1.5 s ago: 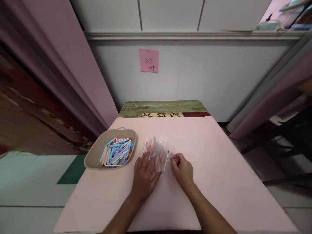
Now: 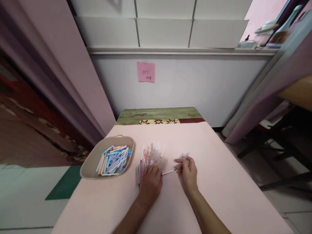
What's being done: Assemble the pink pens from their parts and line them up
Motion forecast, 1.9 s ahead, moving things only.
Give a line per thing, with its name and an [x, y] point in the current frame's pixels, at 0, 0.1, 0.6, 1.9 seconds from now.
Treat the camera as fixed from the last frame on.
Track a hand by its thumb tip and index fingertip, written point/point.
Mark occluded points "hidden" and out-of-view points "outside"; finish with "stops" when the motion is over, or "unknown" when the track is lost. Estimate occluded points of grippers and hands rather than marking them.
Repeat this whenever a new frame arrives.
white pen refill: [169, 172] [169, 171] [162, 164] [159, 177]
left hand: [161, 174]/[163, 175] [160, 173]/[162, 174] [155, 175]/[156, 170] [155, 184]/[157, 175]
right hand: [184, 157]/[182, 158] [185, 157]/[184, 159] [182, 156]/[181, 153] [165, 176]/[160, 170]

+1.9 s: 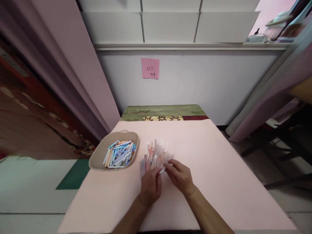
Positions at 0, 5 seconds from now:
white pen refill: [163, 170] [189, 155]
left hand: [158, 176]/[161, 169] [170, 160]/[172, 160]
right hand: [168, 170]/[164, 164] [191, 150]/[189, 153]

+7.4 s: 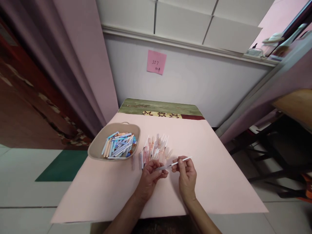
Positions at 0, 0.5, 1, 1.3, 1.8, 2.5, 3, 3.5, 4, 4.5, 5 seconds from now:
white pen refill: [180, 161] [179, 159] [171, 162] [168, 174] [161, 201] [166, 175] [172, 165] [175, 168] hidden hidden hidden
pink pen grip section: [163, 168] [170, 173] [168, 174] [169, 188] [164, 214] [167, 191] [169, 178] [171, 180] [170, 178] [176, 180] [180, 188]
pink pen upper barrel: [141, 160] [141, 160] [141, 160] [141, 160] [155, 155] [174, 148] [184, 148] [182, 152] [178, 159] [181, 158] [185, 161]
left hand: [163, 171]/[160, 167] [168, 176]/[169, 170] [168, 176]/[170, 170] [169, 192]/[172, 184] [159, 222]/[166, 215] [167, 196]/[169, 187] [170, 175]/[171, 173] [172, 178]/[173, 177] [172, 176]/[173, 175] [178, 177]/[180, 176] [184, 183]/[185, 181]
right hand: [181, 161]/[179, 160] [179, 159]/[173, 161] [178, 161]/[173, 159] [179, 158]/[176, 157] [137, 166]/[143, 162] [173, 153]/[174, 155] [182, 152]/[179, 151] [181, 157]/[178, 155] [178, 164]/[177, 164] [184, 166]/[175, 163] [187, 171]/[174, 169]

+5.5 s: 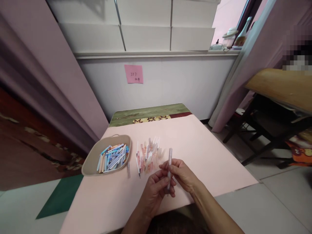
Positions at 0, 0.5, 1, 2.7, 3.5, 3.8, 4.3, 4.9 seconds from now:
pink pen grip section: [169, 182] [169, 183] [167, 182] hidden hidden [182, 129] stops
pink pen upper barrel: [170, 158] [171, 159] [167, 159] [180, 125] stops
right hand: [168, 167]/[161, 166] [168, 167]/[164, 165] [169, 163]/[161, 161] [184, 126]/[184, 126] [183, 128]/[183, 127] [178, 131]/[180, 131] [163, 153]/[163, 155] [164, 152]/[164, 154]

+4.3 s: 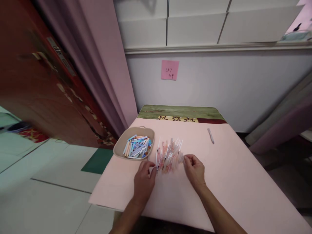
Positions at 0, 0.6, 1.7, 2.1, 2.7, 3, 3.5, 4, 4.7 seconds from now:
white pen refill: hidden hidden [179, 149] [179, 150] [200, 153] [203, 153] [205, 153] [204, 154] [199, 155]
left hand: [156, 169]/[157, 168] [155, 166]/[155, 158] [151, 163]/[151, 157] [153, 165]/[153, 159] [179, 162]/[179, 163] [181, 155]/[181, 156] [182, 151]/[182, 153] [181, 151]/[182, 152] [189, 170]/[184, 169]
right hand: [185, 158]/[184, 159] [187, 157]/[186, 158] [184, 146]/[184, 146] [182, 144]/[183, 144] [201, 150]/[201, 150] [205, 150]/[204, 150] [206, 150]/[206, 150] [206, 150]/[205, 151] [204, 152]/[201, 151]

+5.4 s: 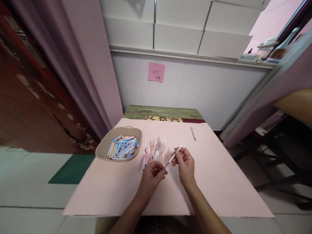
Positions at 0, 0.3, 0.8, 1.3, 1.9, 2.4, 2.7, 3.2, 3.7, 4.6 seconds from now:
pink pen upper barrel: [141, 162] [141, 162] hidden hidden [171, 146] [175, 149] [174, 154] [176, 154] [175, 156] [174, 157]
white pen refill: [174, 155] [171, 157] [146, 160] [119, 155] [160, 160] [169, 163] hidden hidden hidden hidden
pink pen grip section: [163, 170] [161, 171] [143, 174] [123, 166] [156, 175] [164, 177] [169, 180] [172, 180] [171, 181] [168, 182]
left hand: [167, 170]/[164, 170] [165, 172]/[161, 171] [145, 168]/[145, 164] [122, 161]/[121, 157] [160, 171]/[158, 167] [169, 171]/[168, 169] [172, 171]/[173, 169] [173, 172]/[175, 165] [173, 173]/[174, 167] [171, 173]/[172, 165]
right hand: [177, 151]/[176, 151] [174, 153]/[173, 153] [162, 157]/[160, 157] unknown

